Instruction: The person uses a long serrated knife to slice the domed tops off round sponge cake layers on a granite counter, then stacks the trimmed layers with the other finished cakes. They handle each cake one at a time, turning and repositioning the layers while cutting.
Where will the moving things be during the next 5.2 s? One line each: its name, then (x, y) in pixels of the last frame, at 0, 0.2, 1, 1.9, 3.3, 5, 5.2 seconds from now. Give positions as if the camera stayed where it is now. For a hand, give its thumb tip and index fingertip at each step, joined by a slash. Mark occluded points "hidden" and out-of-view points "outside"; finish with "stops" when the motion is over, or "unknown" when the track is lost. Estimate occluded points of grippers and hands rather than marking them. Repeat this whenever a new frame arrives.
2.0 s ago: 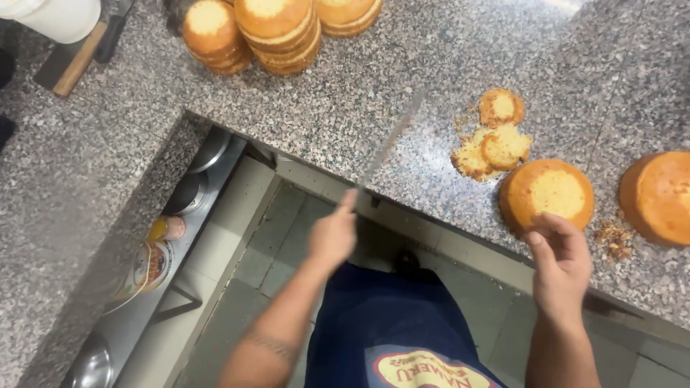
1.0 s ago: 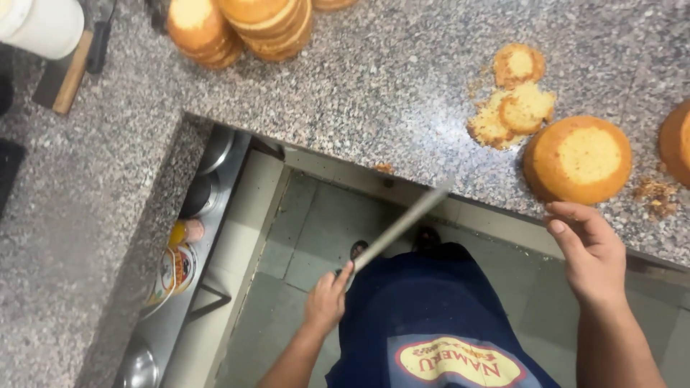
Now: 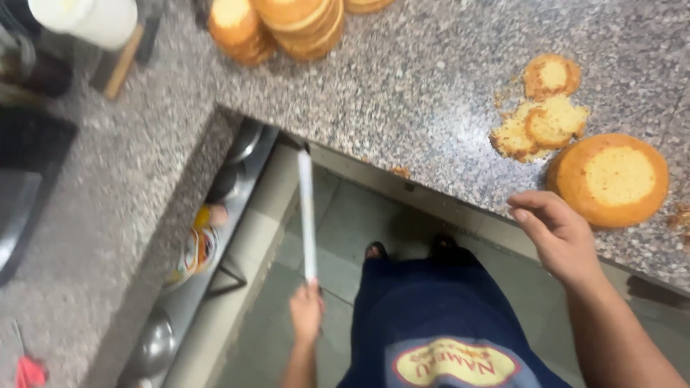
long serrated knife with black handle: (308, 228) (350, 190) (368, 160) (418, 196) (398, 128) (340, 197) (404, 233)
left hand: (315, 278)/(322, 296) (338, 245)/(335, 258) (378, 223)/(365, 196) (363, 259)/(370, 229) (371, 191)/(374, 164) (320, 259)/(317, 275) (355, 278)/(342, 290)
right hand: (518, 215)/(514, 202) (499, 211)/(493, 200) (540, 208)/(530, 198) (471, 208)/(448, 207) outside outside/(688, 193) (477, 216)/(458, 216)

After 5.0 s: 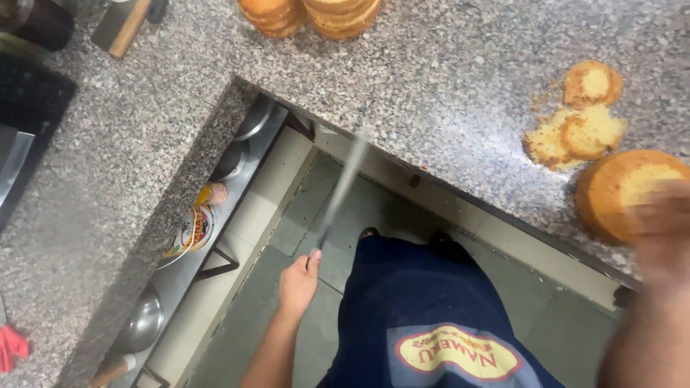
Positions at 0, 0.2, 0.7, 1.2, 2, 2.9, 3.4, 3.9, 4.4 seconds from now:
long serrated knife with black handle: (340, 194) (403, 233) (423, 242) (338, 173) (356, 80) (452, 112) (560, 186) (517, 143) (530, 157)
left hand: (317, 255)/(313, 272) (353, 275)/(339, 287) (363, 279)/(344, 287) (324, 226)/(327, 244) (336, 147)/(333, 116) (406, 166)/(403, 155) (469, 210)/(465, 206) (462, 178)/(457, 177) (473, 186)/(477, 179)
right hand: (687, 216)/(670, 207) (474, 220)/(456, 218) (490, 221)/(474, 215) (497, 235)/(481, 230) (509, 242)/(492, 234) (577, 242)/(528, 219) (629, 229)/(537, 171) (635, 228)/(556, 172) (665, 242)/(565, 183)

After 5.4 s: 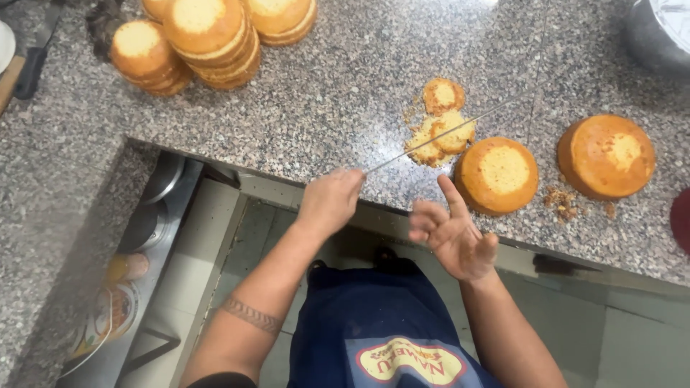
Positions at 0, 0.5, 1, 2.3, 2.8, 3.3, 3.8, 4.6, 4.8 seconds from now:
long serrated knife with black handle: (426, 143) (418, 153) (419, 176) (453, 182) (507, 186) (508, 185) (503, 182) (428, 177) (523, 266)
left hand: (361, 186)/(363, 183) (366, 196)/(367, 195) (371, 207)/(370, 204) (389, 211)/(388, 209) (394, 216)/(393, 216) (401, 221)/(399, 221) (399, 219)/(395, 218) (376, 191)/(377, 188) (408, 215)/(418, 206)
right hand: (504, 240)/(443, 180) (468, 236)/(445, 182) (422, 252)/(421, 192) (516, 227)/(450, 165) (517, 185)/(447, 152) (513, 179)/(447, 147) (505, 182)/(441, 153) (488, 194)/(427, 223) (468, 203)/(436, 288)

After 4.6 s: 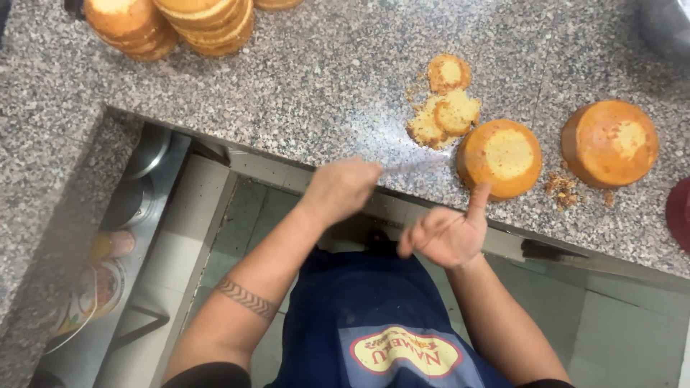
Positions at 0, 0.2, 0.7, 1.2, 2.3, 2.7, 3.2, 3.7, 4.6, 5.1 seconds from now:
long serrated knife with black handle: (429, 162) (522, 258) (518, 153) (504, 218) (450, 99) (442, 118) (431, 161) (497, 222) (460, 126) (491, 179)
left hand: (373, 174)/(374, 172) (406, 201)/(418, 192) (408, 177)/(410, 171) (393, 195)/(401, 185) (383, 176)/(385, 175) (379, 168)/(381, 163) (368, 182)/(369, 172) (377, 184)/(380, 181) (368, 181)/(368, 173) (371, 202)/(375, 193)
right hand: (490, 183)/(429, 211) (473, 193)/(438, 281) (450, 210)/(438, 300) (443, 200)/(415, 277) (494, 191)/(434, 176) (507, 197)/(424, 167) (529, 208)/(443, 165) (481, 192)/(428, 233) (493, 184)/(446, 196) (523, 185)/(456, 153)

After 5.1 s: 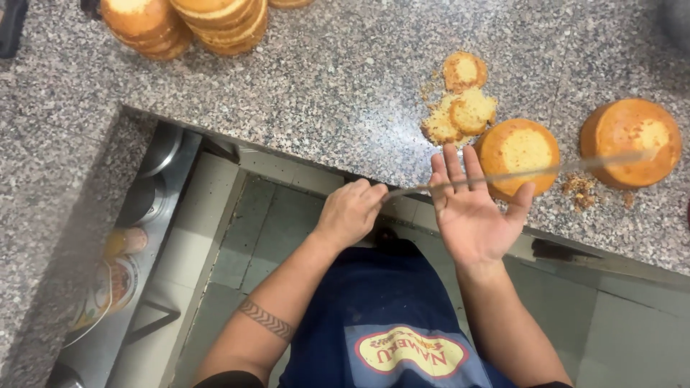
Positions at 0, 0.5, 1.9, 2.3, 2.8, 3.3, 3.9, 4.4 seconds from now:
long serrated knife with black handle: (501, 177) (493, 170) (284, 100) (278, 243) (297, 211) (277, 174) (325, 232) (391, 239)
left hand: (379, 200)/(383, 190) (382, 202)/(382, 195) (287, 161)/(298, 185) (273, 276)/(279, 296) (259, 266)/(248, 285) (254, 234)/(257, 251) (281, 276)/(273, 284) (328, 260)/(312, 267)
right hand: (535, 182)/(466, 150) (546, 195)/(474, 154) (441, 251)/(434, 250) (399, 216)/(387, 219) (370, 180)/(350, 178) (406, 196)/(391, 199) (428, 204)/(411, 202) (468, 210)/(452, 207)

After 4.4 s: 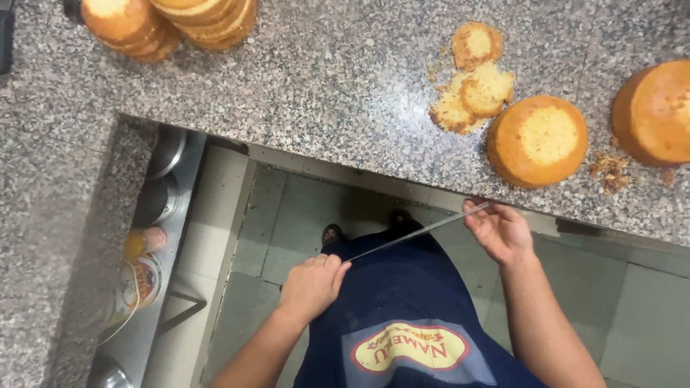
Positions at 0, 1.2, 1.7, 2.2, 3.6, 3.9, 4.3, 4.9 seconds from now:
long serrated knife with black handle: (408, 237) (350, 134) (344, 86) (307, 215) (276, 192) (388, 239) (288, 142) (331, 147)
left hand: (342, 262)/(327, 269) (337, 183)/(340, 182) (300, 178)/(306, 139) (284, 287)/(277, 265) (262, 235)/(261, 259) (332, 253)/(310, 258) (277, 196)/(276, 216) (315, 223)/(306, 210)
right hand: (494, 201)/(476, 198) (506, 251)/(493, 254) (491, 245)/(480, 248) (490, 245)/(481, 248) (472, 217)/(459, 221) (473, 240)/(467, 238) (581, 242)/(561, 236) (685, 184)/outside

